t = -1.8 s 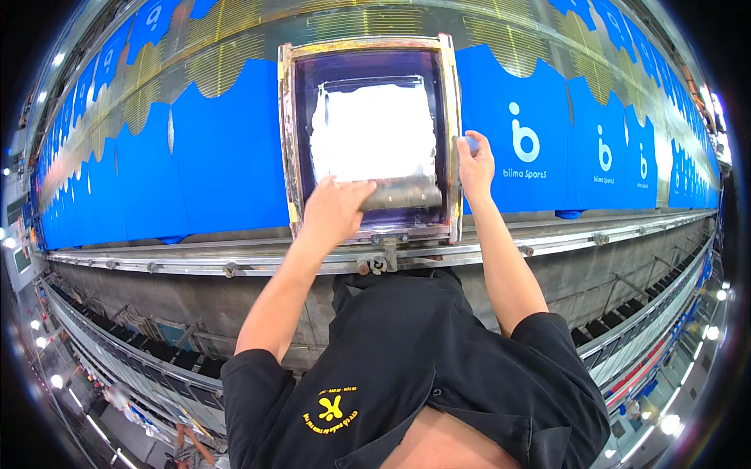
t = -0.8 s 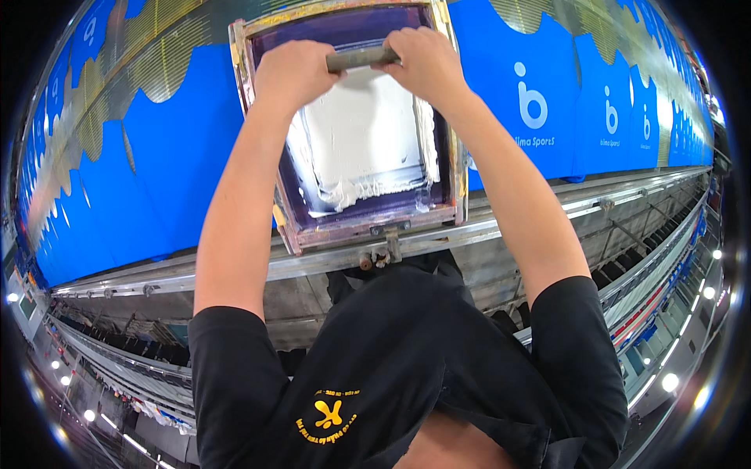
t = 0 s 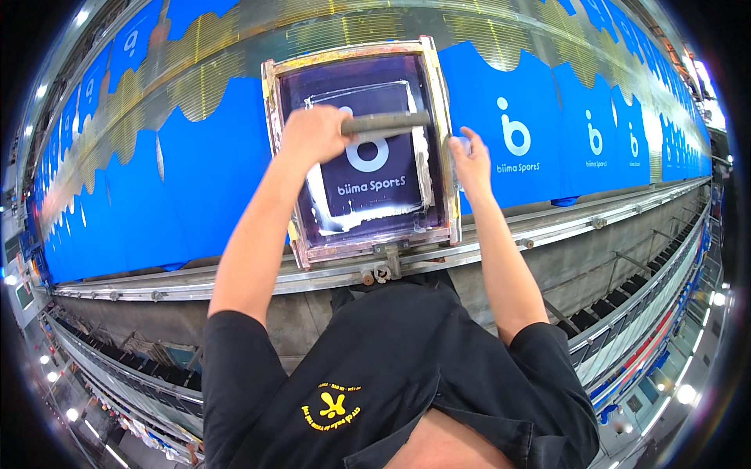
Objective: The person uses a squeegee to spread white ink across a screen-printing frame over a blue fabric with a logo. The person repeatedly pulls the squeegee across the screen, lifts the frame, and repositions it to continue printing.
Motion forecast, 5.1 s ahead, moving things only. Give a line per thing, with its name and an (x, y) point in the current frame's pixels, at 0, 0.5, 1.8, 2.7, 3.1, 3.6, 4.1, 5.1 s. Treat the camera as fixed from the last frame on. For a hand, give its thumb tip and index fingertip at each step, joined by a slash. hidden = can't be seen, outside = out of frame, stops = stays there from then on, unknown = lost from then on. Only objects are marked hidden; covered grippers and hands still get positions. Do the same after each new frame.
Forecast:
screen-printing frame with purple mesh: (363, 150) (364, 146) (204, 188) (191, 197) (191, 197) (224, 182) (205, 197) (147, 211)
grey ink-stained squeegee: (375, 123) (377, 184) (218, 173) (222, 187) (229, 242) (211, 130) (234, 251) (135, 209)
left hand: (351, 139)/(347, 130) (344, 203)/(357, 178) (198, 191)/(205, 174) (210, 197)/(212, 186) (219, 250)/(221, 239) (198, 150)/(205, 133) (224, 270)/(224, 247) (127, 222)/(129, 208)
right hand: (455, 139)/(463, 130) (456, 133)/(457, 129) (295, 166)/(308, 157) (241, 187)/(238, 177) (239, 237)/(247, 224) (301, 163)/(316, 154) (288, 153)/(300, 142) (180, 203)/(190, 194)

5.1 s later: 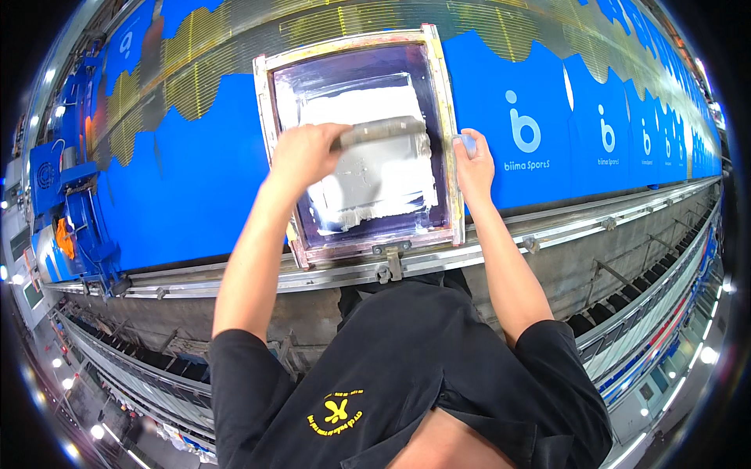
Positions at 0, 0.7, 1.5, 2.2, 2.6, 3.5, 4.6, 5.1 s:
screen-printing frame with purple mesh: (361, 144) (361, 155) (362, 143) (354, 147) (518, 153) (539, 350) (151, 413) (59, 294)
grey ink-stained squeegee: (373, 132) (360, 99) (368, 103) (380, 237) (432, 194) (494, 433) (131, 420) (63, 332)
left hand: (341, 151)/(347, 131) (344, 112)/(341, 98) (343, 118)/(342, 105) (353, 262)/(364, 237) (413, 202)/(407, 189) (474, 453)/(462, 403) (122, 414)/(131, 405) (52, 341)/(56, 320)
right hand: (456, 139)/(463, 132) (381, 105)/(390, 89) (457, 132)/(460, 128) (461, 125)/(462, 118) (625, 206)/(623, 196) (552, 369)/(554, 358) outside/(324, 462) (98, 376)/(89, 348)

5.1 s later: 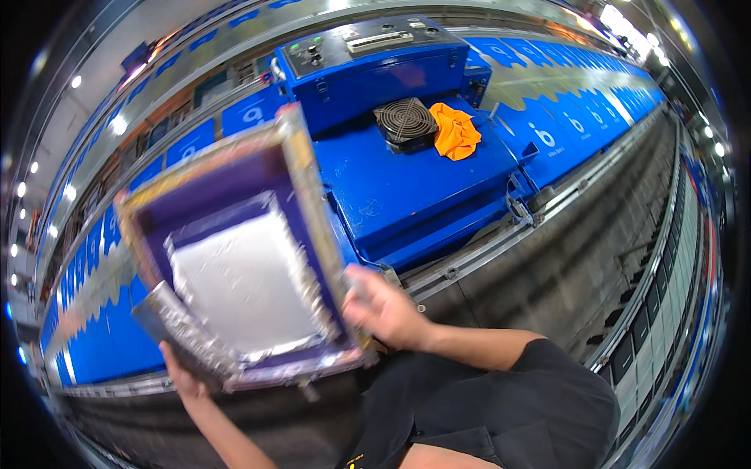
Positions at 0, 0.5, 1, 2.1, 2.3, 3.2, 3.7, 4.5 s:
screen-printing frame with purple mesh: (244, 258) (245, 318) (282, 319) (251, 304) (244, 301) (210, 319) (208, 264) (222, 260)
grey ink-stained squeegee: (188, 337) (191, 355) (223, 348) (190, 320) (182, 315) (172, 355) (173, 285) (191, 287)
left hand: (159, 344)/(177, 322) (166, 356)/(180, 344) (204, 333)/(217, 329) (184, 326)/(197, 326) (181, 330)/(194, 328) (153, 350)/(162, 344) (159, 288)/(169, 282) (176, 286)/(187, 282)
right hand: (348, 310)/(348, 271) (351, 207)/(349, 188) (418, 44)/(423, 32) (396, 44)/(406, 34) (392, 35)/(407, 34) (253, 323)/(253, 309) (233, 237)/(239, 230) (248, 247)/(253, 243)

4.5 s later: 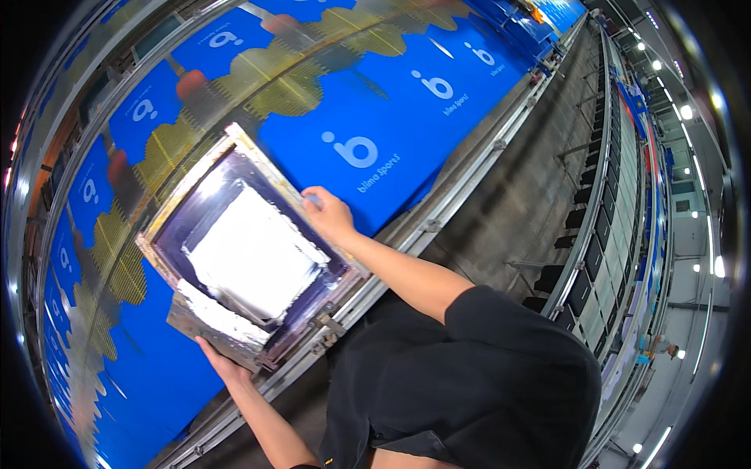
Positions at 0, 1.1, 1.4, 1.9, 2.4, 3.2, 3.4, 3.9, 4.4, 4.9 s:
screen-printing frame with purple mesh: (249, 252) (262, 252) (259, 255) (257, 258) (257, 258) (261, 248) (260, 247) (200, 311) (182, 339) (174, 344)
grey ink-stained squeegee: (218, 325) (229, 224) (226, 208) (231, 225) (300, 300) (239, 229) (291, 289) (251, 349) (207, 367) (153, 299)
left hand: (195, 338)/(204, 320) (224, 241)/(214, 234) (219, 229)/(211, 220) (229, 241)/(218, 240) (290, 316)/(283, 304) (234, 250)/(228, 238) (287, 316)/(277, 295) (255, 371)/(239, 348) (206, 387)/(196, 370) (152, 316)/(148, 305)
right hand: (305, 205)/(307, 198) (310, 195)/(315, 192) (304, 194)/(310, 182) (247, 216)/(245, 207) (320, 296)/(307, 282) (309, 180)/(313, 178) (305, 177)/(307, 175) (245, 236)/(249, 231) (223, 284)/(230, 278) (214, 284)/(225, 270)

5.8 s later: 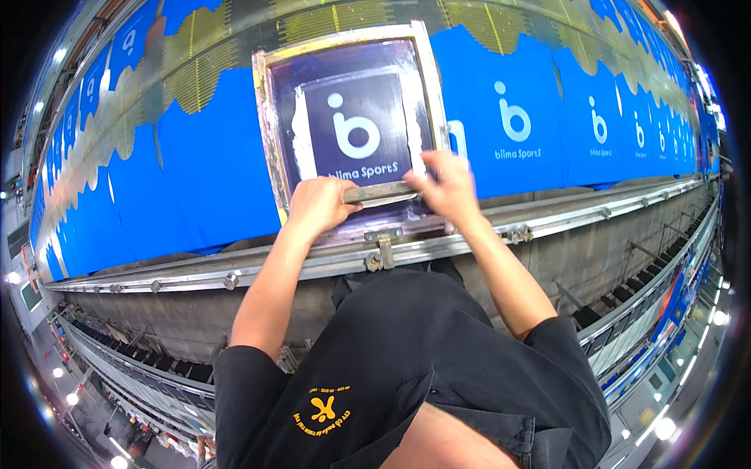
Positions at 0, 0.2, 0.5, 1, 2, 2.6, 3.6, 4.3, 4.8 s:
screen-printing frame with purple mesh: (354, 131) (354, 131) (356, 135) (354, 141) (241, 164) (229, 166) (246, 165) (222, 175) (158, 197)
grey ink-stained squeegee: (372, 192) (369, 123) (359, 77) (371, 213) (226, 164) (220, 106) (224, 115) (241, 237) (168, 252)
left hand: (359, 209)/(356, 195) (347, 139)/(345, 126) (338, 94)/(340, 80) (347, 237)/(358, 205) (208, 182)/(213, 166) (215, 121)/(207, 115) (208, 133)/(210, 120) (231, 260)/(228, 235) (163, 269)/(161, 249)
right hand: (412, 180)/(422, 162) (458, 123)/(471, 114) (453, 122)/(453, 121) (458, 107)/(460, 102) (312, 146)/(321, 140) (230, 107)/(240, 87) (315, 141)/(328, 134) (299, 126)/(308, 122) (202, 176)/(207, 173)

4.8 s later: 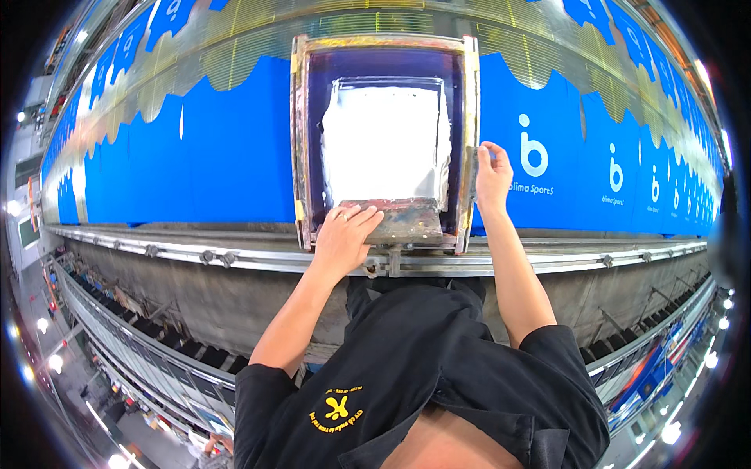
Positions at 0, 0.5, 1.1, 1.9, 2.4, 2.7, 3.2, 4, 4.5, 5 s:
screen-printing frame with purple mesh: (385, 143) (375, 145) (373, 148) (376, 150) (380, 142) (358, 147) (231, 153) stops
grey ink-stained squeegee: (391, 222) (388, 87) (383, 119) (391, 98) (378, 200) (363, 223) (233, 218) (236, 99) (232, 191) (231, 125)
left hand: (363, 243)/(378, 214) (365, 100)/(369, 88) (366, 127)/(361, 117) (364, 113)/(365, 103) (348, 216)/(365, 191) (332, 238)/(348, 213) (217, 233)/(224, 212) (222, 111)/(224, 102) (219, 198)/(224, 185) (217, 139)/(219, 130)
right hand: (481, 148)/(480, 146) (466, 151)/(472, 150) (405, 127)/(410, 115) (472, 154)/(479, 150) (470, 137)/(474, 134) (467, 129)/(470, 126) (311, 144)/(320, 140) (247, 105)/(264, 85) (249, 200)/(244, 187) (308, 144)/(326, 139)

